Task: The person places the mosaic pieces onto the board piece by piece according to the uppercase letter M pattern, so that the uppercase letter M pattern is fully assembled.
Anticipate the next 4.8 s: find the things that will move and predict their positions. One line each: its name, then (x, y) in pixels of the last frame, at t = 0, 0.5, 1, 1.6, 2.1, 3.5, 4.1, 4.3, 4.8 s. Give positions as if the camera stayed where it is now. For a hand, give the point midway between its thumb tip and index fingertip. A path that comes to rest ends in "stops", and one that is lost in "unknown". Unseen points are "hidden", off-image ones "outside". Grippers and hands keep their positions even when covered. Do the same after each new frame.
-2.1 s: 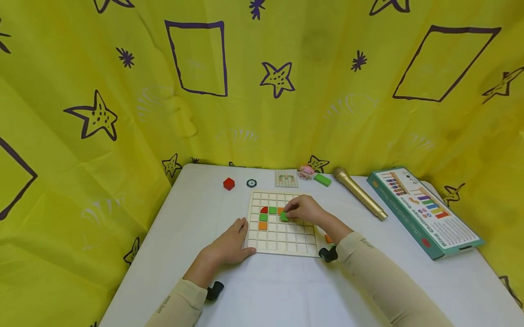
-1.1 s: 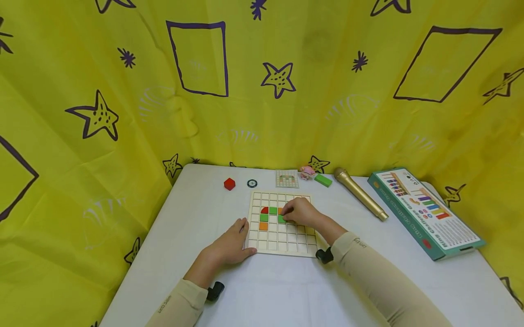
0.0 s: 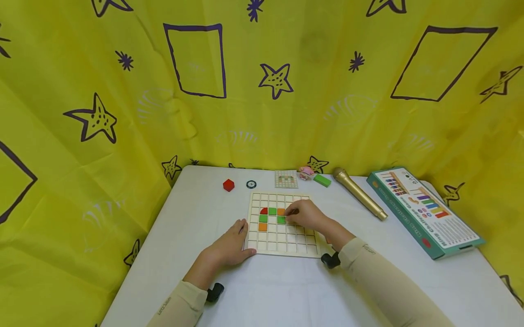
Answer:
green square mosaic tile: hidden (338, 248) (338, 248) (338, 248) (338, 248) (337, 247) (334, 244) (332, 239) (318, 229)
right hand: (289, 218) (300, 220) (312, 225) (326, 234) (336, 242) (340, 249) (339, 243) (337, 238) (323, 227)

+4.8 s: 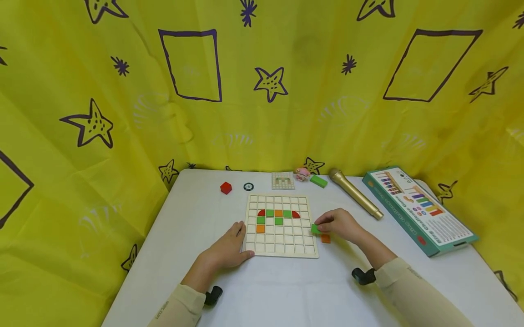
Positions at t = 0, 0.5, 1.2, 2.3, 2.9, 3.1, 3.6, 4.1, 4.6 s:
green square mosaic tile: (315, 229) (305, 223) (298, 221) stops
right hand: (320, 228) (310, 221) (303, 219) (303, 223) (314, 228) (318, 229) (326, 235) (328, 240) (331, 239)

